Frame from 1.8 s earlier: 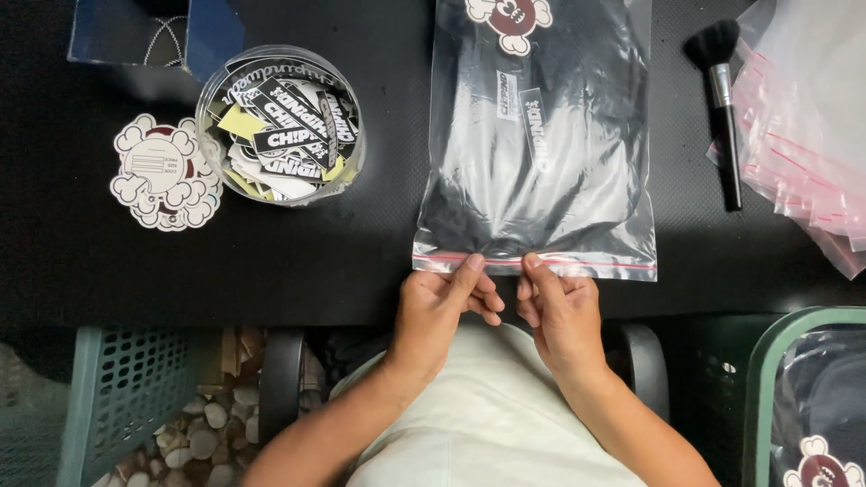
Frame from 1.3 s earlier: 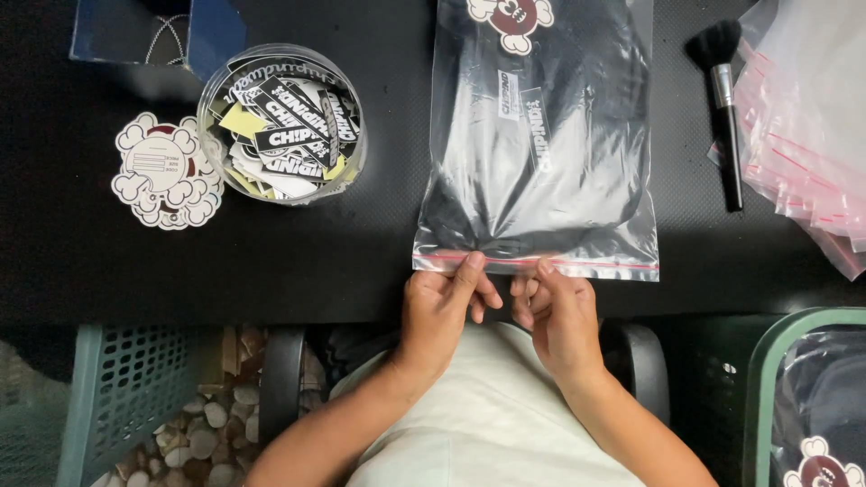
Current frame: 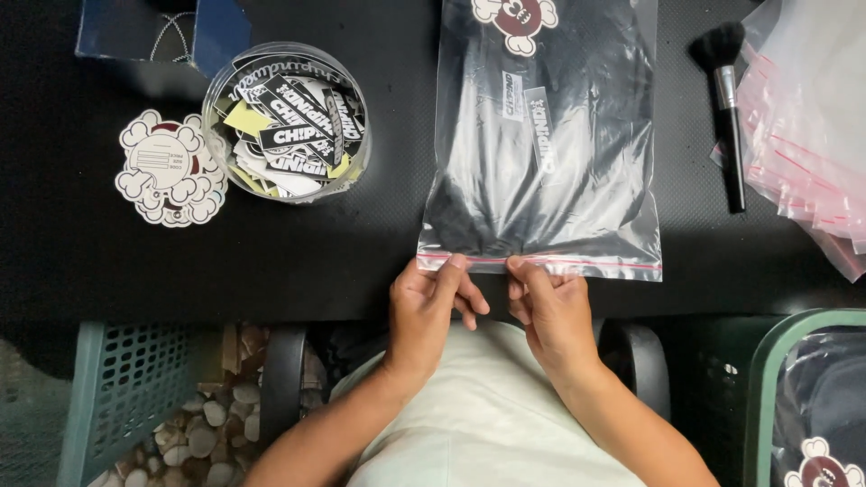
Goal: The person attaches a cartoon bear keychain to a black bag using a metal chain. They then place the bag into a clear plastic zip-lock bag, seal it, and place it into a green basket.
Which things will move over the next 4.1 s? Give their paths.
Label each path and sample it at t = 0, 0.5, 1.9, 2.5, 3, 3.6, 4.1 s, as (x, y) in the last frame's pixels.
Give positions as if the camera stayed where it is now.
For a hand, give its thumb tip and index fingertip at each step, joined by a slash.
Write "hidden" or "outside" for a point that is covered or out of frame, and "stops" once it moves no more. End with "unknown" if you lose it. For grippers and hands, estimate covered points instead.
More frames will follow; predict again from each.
clear zip-lock bag containing a black bag with a cartoon tag: (544, 120) (546, 121) (551, 122) (739, 91) (774, 173) (547, 194) (548, 195)
left hand: (459, 258)/(470, 273) (441, 255)/(470, 270) (444, 274)/(447, 296) (510, 276)/(504, 278) (608, 135)/(594, 126) (571, 135)/(555, 73) (567, 143)/(544, 84)
right hand: (514, 261)/(512, 278) (514, 261)/(514, 279) (578, 259)/(567, 277) outside outside (554, 144)/(580, 82) (549, 142)/(574, 80)

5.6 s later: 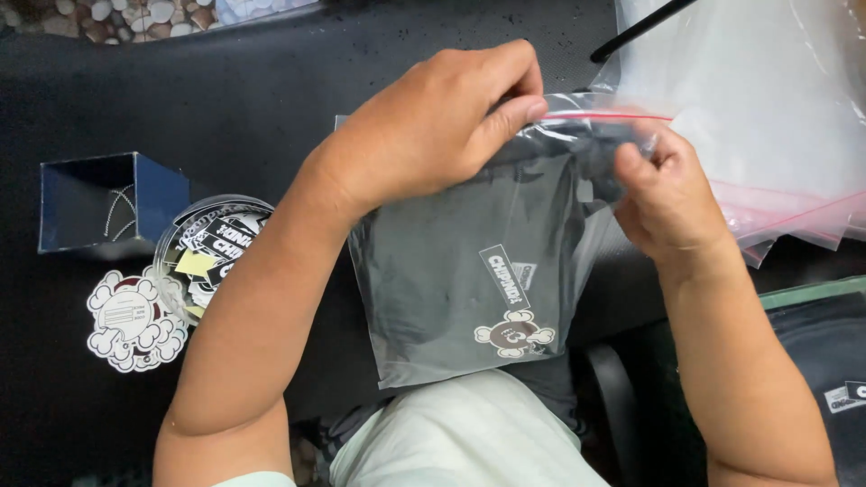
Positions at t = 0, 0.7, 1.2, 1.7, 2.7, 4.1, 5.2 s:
clear zip-lock bag containing a black bag with a cartoon tag: (480, 237) (471, 255) (476, 260) (474, 262) (469, 269) (474, 269) (449, 255)
left hand: (539, 106)/(522, 112) (506, 139)/(492, 140) (530, 165)/(513, 167) (531, 170)/(514, 180) (535, 159)/(518, 168) (520, 173)/(505, 172) (392, 153)/(380, 144)
right hand: (622, 153)/(586, 121) (591, 147)/(582, 146) (593, 159)/(584, 155) (575, 158)/(584, 163) (571, 155)/(579, 161) (565, 171)/(572, 171) (484, 256)/(486, 230)

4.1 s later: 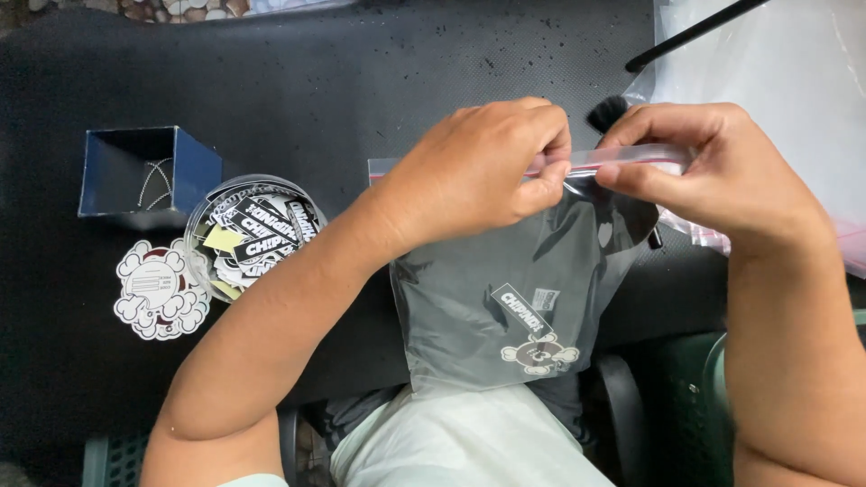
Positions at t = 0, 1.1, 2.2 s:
clear zip-lock bag containing a black bag with a cartoon tag: (501, 264) (470, 252) (566, 337)
left hand: (556, 171)/(541, 169) (427, 145)/(415, 135) (559, 382)/(568, 325)
right hand: (600, 174)/(606, 174) (506, 255)/(509, 230) (616, 312)/(673, 302)

